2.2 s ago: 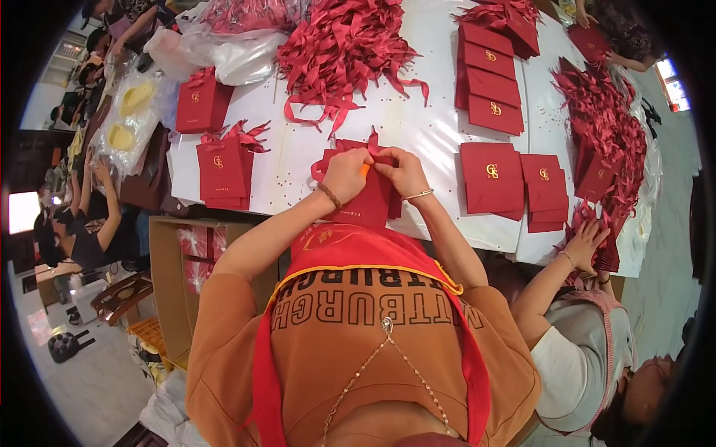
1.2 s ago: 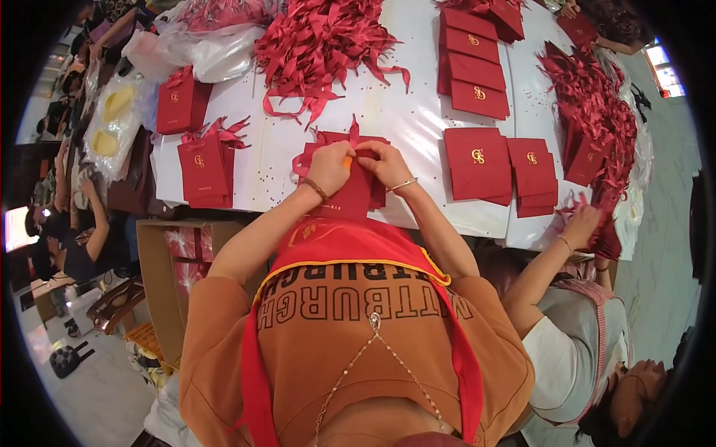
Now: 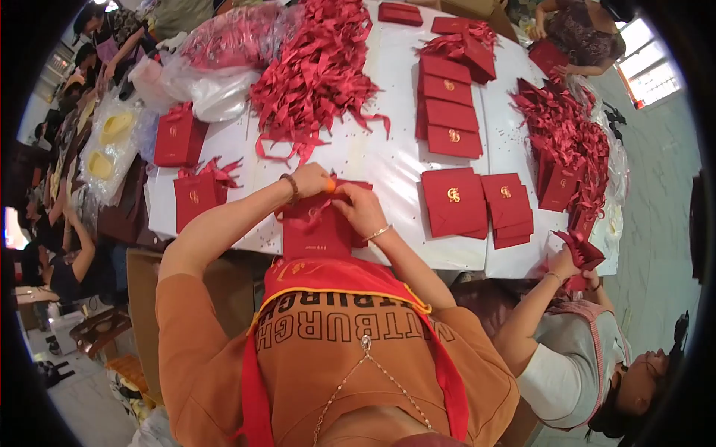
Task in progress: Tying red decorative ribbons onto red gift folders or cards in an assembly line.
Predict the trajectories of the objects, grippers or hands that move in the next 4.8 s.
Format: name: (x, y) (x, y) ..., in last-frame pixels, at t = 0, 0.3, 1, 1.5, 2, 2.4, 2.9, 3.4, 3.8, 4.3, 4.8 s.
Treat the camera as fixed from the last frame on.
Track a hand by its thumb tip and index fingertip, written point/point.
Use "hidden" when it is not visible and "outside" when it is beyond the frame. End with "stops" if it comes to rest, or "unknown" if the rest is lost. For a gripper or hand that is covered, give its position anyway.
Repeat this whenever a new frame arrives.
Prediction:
orange-handled hook tool: (330, 186) (316, 141) (329, 170) (284, 152) (247, 192) (305, 151) (313, 131) (293, 165) (315, 194) (319, 194) (326, 187)
red gift bag with gold logo: (317, 230) (307, 222) (291, 225) (289, 205) (252, 211) stops
red satin ribbon: (304, 221) (311, 215) (307, 217) (322, 170) (262, 176) hidden hidden hidden (265, 187) stops
left hand: (330, 191)/(325, 191) (324, 146)/(323, 150) (333, 170)/(328, 169) (294, 149)/(291, 144) (247, 189)/(239, 166) (303, 150)/(305, 143) (308, 127)/(305, 123) (299, 163)/(306, 158) (319, 191)/(322, 184) (321, 189)/(323, 186) (323, 186)/(324, 183)
right hand: (336, 203)/(337, 192) (342, 201)/(343, 192) (334, 203)/(335, 185) (335, 194)/(339, 173) (333, 197)/(338, 175) (331, 207)/(335, 181) stops

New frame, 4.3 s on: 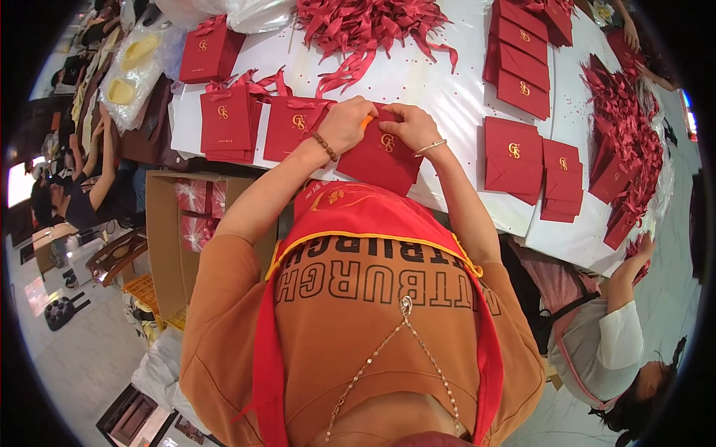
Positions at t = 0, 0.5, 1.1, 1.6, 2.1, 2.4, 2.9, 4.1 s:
orange-handled hook tool: (367, 121) (375, 115) (366, 122) (359, 122) (362, 130) (362, 128) (365, 120) (275, 88)
red satin ribbon: hidden hidden hidden hidden hidden (343, 76) (347, 133) (341, 87)
left hand: (370, 116)/(372, 113) (371, 113)/(373, 110) (370, 115)/(374, 107) (361, 115)/(361, 109) (364, 122)/(366, 119) (367, 117)/(367, 103) (365, 124)/(359, 125) (288, 73)/(303, 55)
right hand: (381, 125)/(383, 112) (384, 126)/(383, 112) (377, 127)/(378, 111) (377, 126)/(379, 111) (377, 127)/(378, 112) (374, 130)/(378, 118) (369, 140)/(373, 132) (392, 122)/(395, 109)

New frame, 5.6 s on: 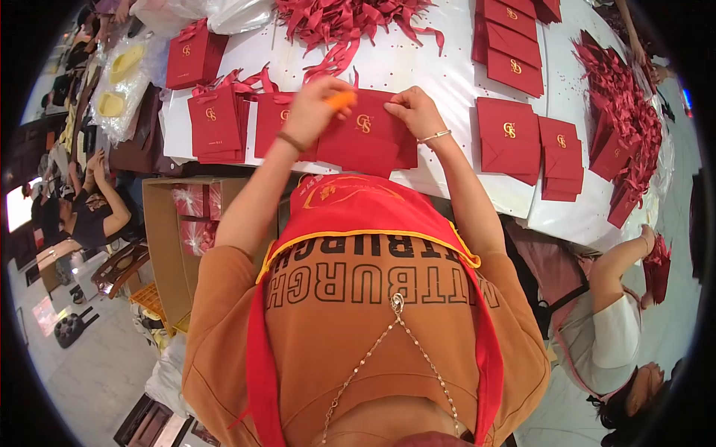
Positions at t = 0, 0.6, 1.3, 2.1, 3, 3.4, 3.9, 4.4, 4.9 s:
orange-handled hook tool: (340, 101) (373, 119) (375, 117) (382, 118) (376, 114) (376, 116) (377, 115) stops
red satin ribbon: (324, 101) (321, 123) (319, 125) (328, 120) stops
left hand: (342, 91)/(345, 88) (377, 114)/(376, 111) (378, 114)/(377, 111) stops
right hand: (387, 109)/(393, 106) (387, 124)/(390, 107) (385, 121)/(387, 107) (392, 121)/(398, 111) stops

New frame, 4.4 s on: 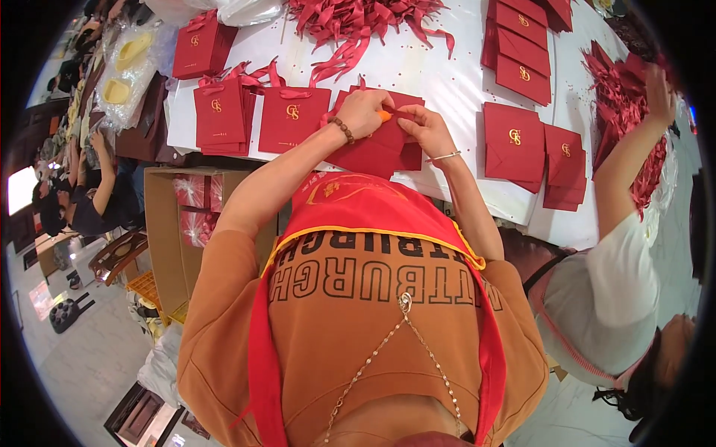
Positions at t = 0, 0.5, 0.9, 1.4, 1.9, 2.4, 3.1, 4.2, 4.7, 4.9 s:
orange-handled hook tool: (384, 115) (388, 118) (378, 121) (377, 111) (365, 81) (347, 43) (360, 95) (359, 104) (333, 105) (337, 103)
red gift bag with gold logo: (370, 142) (372, 145) (357, 144) (356, 145) (356, 143) (349, 146) (386, 126) (381, 136) (390, 130) (390, 130)
red satin ribbon: (328, 118) (332, 118) (339, 151) (343, 149) (356, 130) (362, 87) (386, 65) (424, 93) stops
red satin ribbon: hidden hidden hidden hidden hidden (343, 61) (343, 61) (376, 71) (331, 144) (335, 138)
left hand: (387, 116)/(389, 108) (389, 113)/(388, 107) (377, 118)/(369, 111) (375, 117)/(370, 118) (369, 82)/(368, 89) (352, 40)/(358, 46) (368, 86)/(368, 84) (366, 99)/(367, 97) (346, 102)/(355, 79) (347, 101)/(347, 97)
right hand: (400, 121)/(396, 113) (397, 123)/(400, 114) (390, 130)/(390, 117) (386, 130)/(386, 120) (383, 131)/(386, 119) (378, 145)/(377, 128) (432, 100)/(437, 93) (392, 112)/(393, 102) (336, 132)/(336, 132) (332, 143)/(334, 136)

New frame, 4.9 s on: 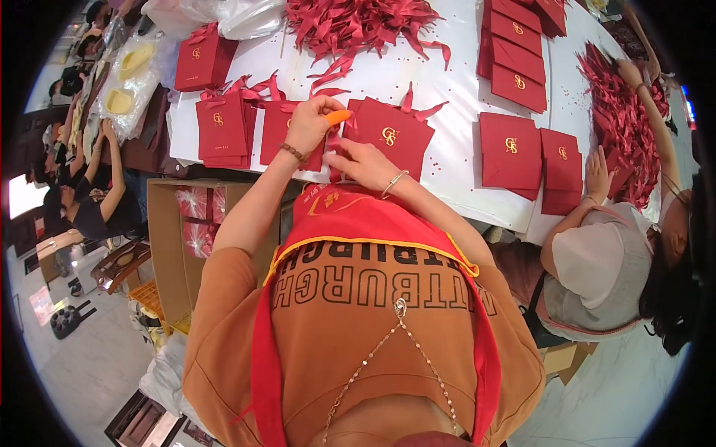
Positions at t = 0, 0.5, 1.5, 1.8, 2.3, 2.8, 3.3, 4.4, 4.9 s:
orange-handled hook tool: (337, 116) (337, 120) (347, 126) (353, 126) (362, 124) (362, 125) (362, 126) (337, 155) (243, 131)
red gift bag with gold logo: (389, 141) (389, 141) (380, 155) (380, 154) (380, 156) (378, 158) (377, 159) (383, 152) (384, 152)
red satin ribbon: (418, 110) (418, 110) (430, 116) (431, 119) (431, 120) (429, 124) hidden (442, 122) (441, 119)
red satin ribbon: (335, 151) (327, 164) (322, 164) (325, 166) (326, 168) (323, 172) (324, 163) (356, 132) (320, 114)
left hand: (346, 114)/(346, 110) (347, 120)/(348, 120) (355, 120)/(358, 120) (356, 124)/(360, 123) (363, 120)/(364, 117) (367, 123)/(367, 120) (366, 119)/(361, 110) (345, 155)/(347, 119) (250, 124)/(262, 107)
right hand: (332, 156)/(334, 149) (360, 124)/(354, 128) (370, 124)/(373, 120) (371, 130)/(373, 120) (373, 130)/(371, 118) (376, 132)/(375, 122) (376, 135)/(381, 123) (385, 123)/(387, 111) (384, 122)/(386, 111)

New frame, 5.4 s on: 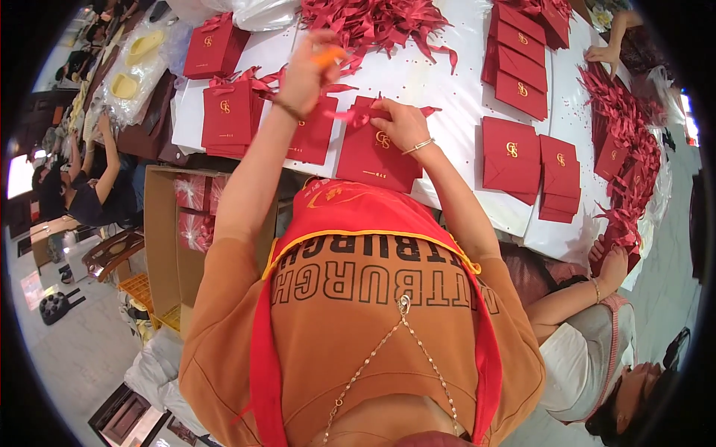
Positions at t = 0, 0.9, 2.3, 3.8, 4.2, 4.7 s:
orange-handled hook tool: (328, 57) (396, 137) (384, 130) (380, 110) (385, 117) (361, 103)
red gift bag with gold logo: (379, 148) (375, 157) (370, 155) (363, 152) stops
red satin ribbon: (430, 111) (423, 117) (414, 115) (410, 112) hidden hidden
red satin ribbon: (345, 115) (346, 166) (331, 179) (342, 148) (342, 157) (348, 146)
left hand: (331, 54)/(339, 44) (398, 131)/(413, 93) (386, 126)/(388, 125) (388, 117)/(376, 122) (391, 119)/(381, 120) (363, 99)/(366, 94)
right hand: (373, 121)/(376, 109) (404, 133)/(407, 127) (401, 134)/(395, 128) (394, 136)/(392, 126) stops

